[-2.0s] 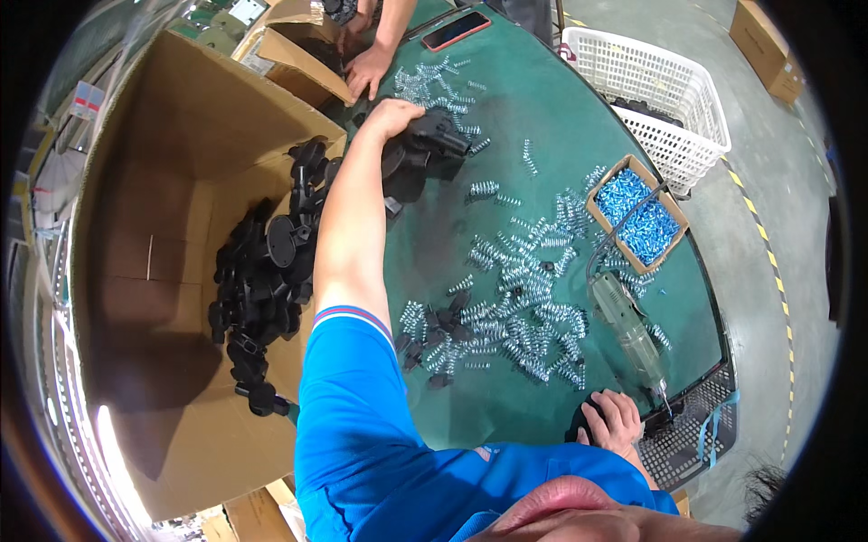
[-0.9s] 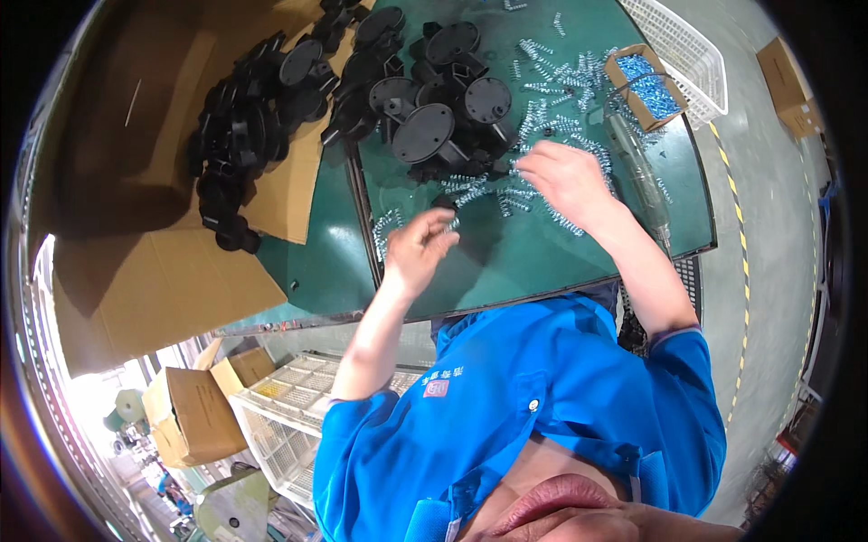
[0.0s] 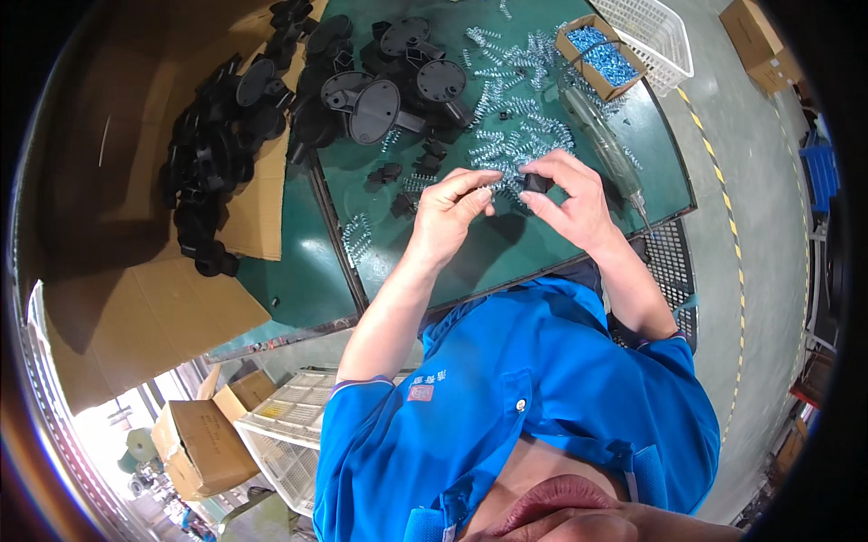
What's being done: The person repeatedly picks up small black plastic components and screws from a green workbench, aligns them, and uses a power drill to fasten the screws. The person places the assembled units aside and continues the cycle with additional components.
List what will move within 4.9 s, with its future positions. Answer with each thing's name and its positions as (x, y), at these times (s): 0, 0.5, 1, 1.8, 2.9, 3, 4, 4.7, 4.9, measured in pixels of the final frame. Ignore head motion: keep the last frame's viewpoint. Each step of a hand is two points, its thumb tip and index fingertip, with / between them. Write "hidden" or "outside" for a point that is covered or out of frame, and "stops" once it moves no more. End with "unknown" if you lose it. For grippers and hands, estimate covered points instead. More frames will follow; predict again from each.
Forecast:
black oval plastic housing: (374, 110) (374, 110) (374, 110) (394, 84) (457, 258) (459, 260) (498, 258) (494, 239) (502, 243)
small black plastic button: (537, 182) (529, 205) (508, 219) (527, 181) (505, 226) (504, 221) (518, 229) (512, 234) (514, 239)
small metal coil spring: (491, 190) (514, 207) hidden hidden (487, 228) (487, 223) hidden hidden hidden
left hand: (489, 192)/(496, 174) (513, 206)/(518, 202) (480, 219)/(496, 207) (385, 104)/(372, 101) (465, 269)/(450, 236) (467, 270)/(454, 240) (491, 246)/(493, 213) (506, 256)/(502, 223) (503, 257)/(503, 225)
right hand: (525, 195)/(525, 169) (525, 230)/(521, 183) (513, 234)/(501, 198) (520, 197)/(527, 171) (502, 240)/(498, 216) (501, 235)/(497, 212) (522, 245)/(522, 215) (522, 242)/(533, 240) (537, 236)/(551, 229)

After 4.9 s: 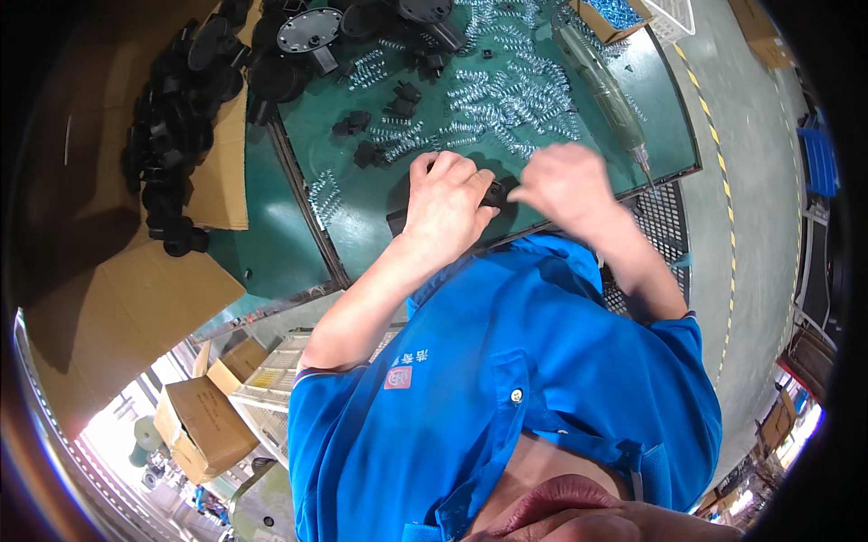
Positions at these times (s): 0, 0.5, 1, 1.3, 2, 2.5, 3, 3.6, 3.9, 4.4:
green electric screwdriver: (601, 92) (605, 63) (663, 158) (657, 156) (636, 172) (627, 47) (575, 62) (589, 70) stops
black oval plastic housing: (488, 201) (507, 183) (422, 206) (420, 207) (422, 209) (417, 208) (577, 244) hidden hidden hidden
left hand: (489, 211)/(488, 176) (505, 203)/(507, 167) (508, 204)/(512, 170) (508, 203)/(512, 172) (513, 201)/(513, 178) (507, 197)/(506, 168) (607, 196)/(610, 201) (593, 254)/(603, 229) (464, 173)/(466, 154) (582, 137)/(604, 111)
right hand: (527, 188)/(543, 181) (606, 96)/(624, 60) (638, 197)/(648, 78) (633, 194)/(643, 81) (552, 217)/(542, 178) (566, 83)/(589, 38) (588, 88)/(587, 47) (608, 17)/(608, 12) (613, 2)/(610, 0) (667, 122)/(664, 108)

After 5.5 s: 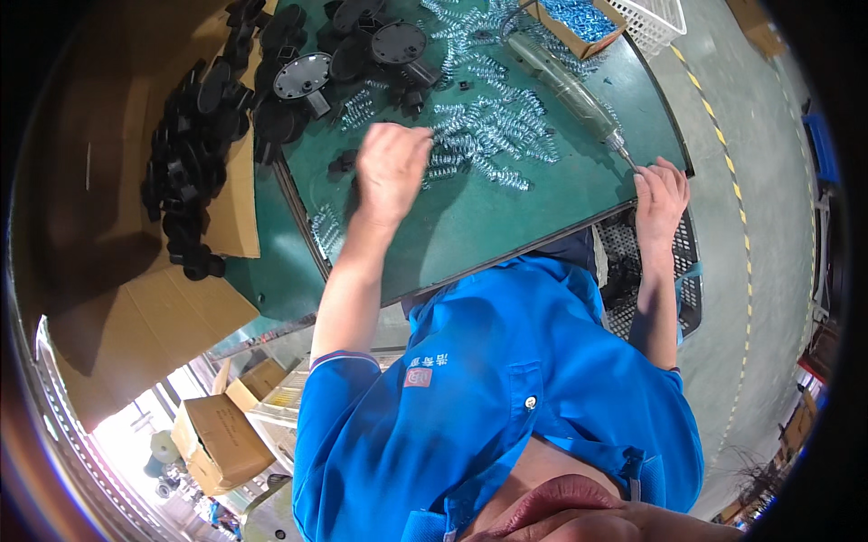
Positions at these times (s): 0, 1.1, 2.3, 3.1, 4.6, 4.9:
black oval plastic housing: (351, 58) (351, 58) (351, 58) (351, 58) (388, 216) (399, 233)
small black plastic button: hidden hidden (487, 175) (447, 198) (491, 205) (483, 145)
small metal coil spring: hidden (378, 216) (445, 182) hidden hidden (464, 155)
left hand: (427, 145)/(431, 135) (377, 232)/(369, 223) (444, 193)/(435, 180) (427, 208)/(430, 192) (352, 204)/(371, 167) (380, 199)/(409, 182)
right hand: (641, 177)/(641, 169) (410, 149)/(407, 135) (480, 191)/(477, 162) (466, 218)/(446, 160) (488, 214)/(488, 193) (473, 163)/(473, 143)

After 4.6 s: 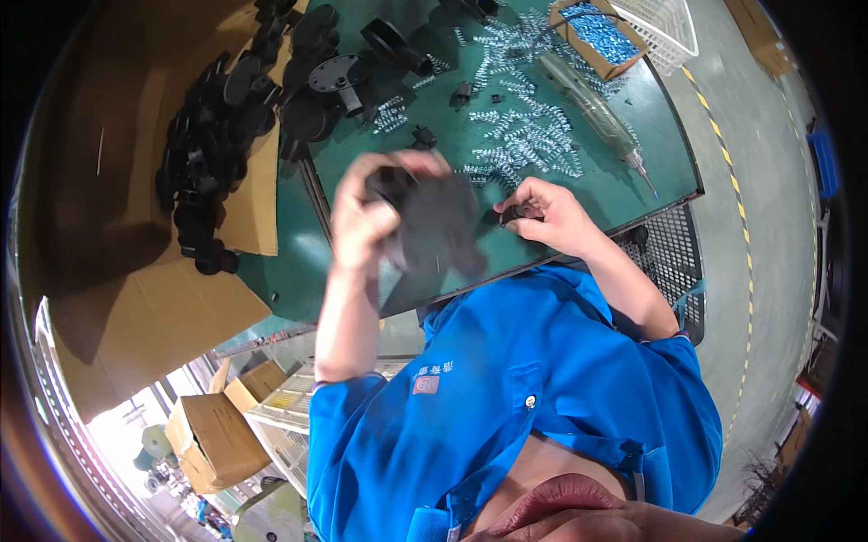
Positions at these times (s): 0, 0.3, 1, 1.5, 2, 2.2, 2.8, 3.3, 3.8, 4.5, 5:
green electric screwdriver: (590, 106) (590, 106) (590, 106) (590, 106) (590, 106) (590, 106) (591, 86) (655, 176) (642, 170) (618, 177) (557, 61)
black oval plastic housing: (427, 217) (429, 236) (501, 249) (507, 241) (497, 224) (501, 218) (439, 223) (442, 226) (443, 226) (444, 225) (529, 223)
small black plastic button: (515, 214) (510, 156) (516, 200) (531, 201) (519, 208) (515, 210) (523, 208) hidden hidden hidden hidden
left hand: (393, 203)/(410, 169) (412, 202)/(438, 187) (482, 213)/(494, 182) (509, 216)/(513, 187) (515, 223)/(514, 191) (512, 231)/(512, 196) (519, 226)/(521, 193) (521, 227)/(526, 195) (522, 226)/(527, 196) (527, 222)/(527, 203) (546, 242)/(547, 207)
right hand: (513, 222)/(513, 202) (500, 172)/(500, 154) (515, 213)/(521, 187) (522, 218)/(531, 193) (519, 219)/(535, 204) (530, 221)/(540, 208) (597, 119)/(614, 85) (584, 202)/(593, 150) (559, 201)/(569, 145) (519, 216)/(547, 130) (557, 104)/(572, 47)

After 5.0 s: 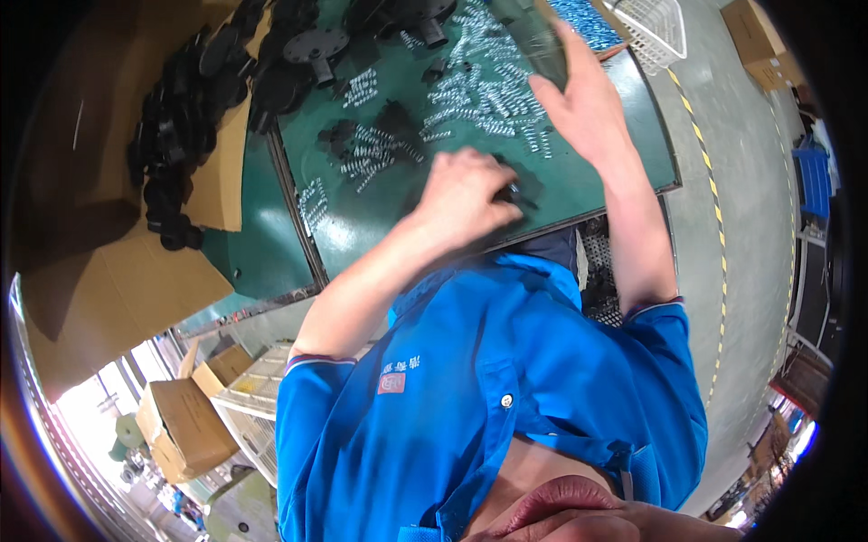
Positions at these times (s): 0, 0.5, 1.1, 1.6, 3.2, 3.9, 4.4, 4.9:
green electric screwdriver: (538, 41) (563, 79) stops
black oval plastic housing: (499, 203) (607, 231) hidden hidden hidden hidden hidden hidden
small black plastic button: hidden hidden hidden hidden (500, 162) (517, 185) (557, 154) (585, 180)
small metal coil spring: hidden hidden hidden hidden (476, 167) (499, 186) (539, 148) (567, 178)
left hand: (516, 224)/(519, 188) (613, 290)/(625, 282) (412, 164)/(417, 153) (441, 71)/(427, 61) (470, 176)/(473, 165) (498, 168)/(508, 179) (532, 118)/(532, 128) (453, 1)/outside
right hand: (535, 83)/(555, 28) (591, 36)/(589, 29) (587, 13)/(587, 7) (637, 155)/(641, 145) (492, 178)/(499, 148) (521, 197)/(517, 168) (547, 164)/(561, 148) (574, 188)/(589, 175)

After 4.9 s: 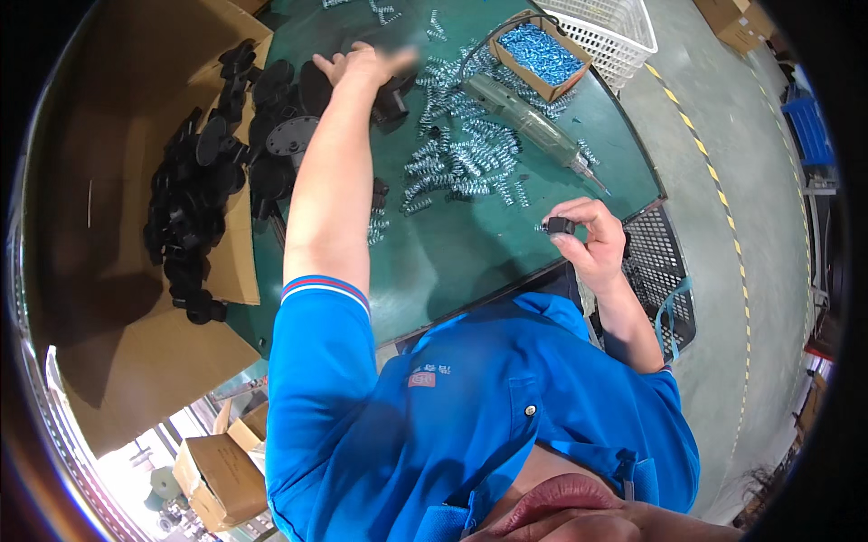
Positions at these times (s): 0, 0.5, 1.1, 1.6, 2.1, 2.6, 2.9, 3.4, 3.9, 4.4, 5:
green electric screwdriver: (529, 123) (529, 123) (529, 123) (529, 123) (529, 123) (529, 123) (529, 123) (529, 123) (535, 94) (596, 181) (578, 179)
black oval plastic housing: (387, 81) (442, 188) (441, 263) (492, 284) (500, 289) (463, 289) (451, 284) (473, 248) (477, 238) (405, 262) (406, 263)
small black plastic button: (559, 225) (534, 218) (533, 233) (550, 246) (521, 242) (489, 256) (486, 247) (482, 236) (482, 231) hidden hidden
small metal coil spring: (541, 226) (516, 220) (514, 233) (530, 239) hidden hidden hidden hidden hidden hidden hidden
left hand: (415, 59)/(363, 53) (423, 215)/(431, 174) (483, 324)/(498, 284) (490, 257)/(497, 231) (481, 258)/(500, 235) (464, 273)/(474, 237) (465, 271)/(469, 243) (475, 254)/(469, 226) (477, 252)/(472, 223) stops
right hand: (549, 235)/(563, 218) (522, 231)/(533, 212) (520, 246)/(535, 226) (529, 260)/(554, 237) (504, 257)/(524, 229) (497, 267)/(489, 242) (483, 261)/(480, 241) (503, 212)/(514, 195) (535, 132)/(546, 94) (505, 215)/(530, 149) (493, 217)/(527, 138)

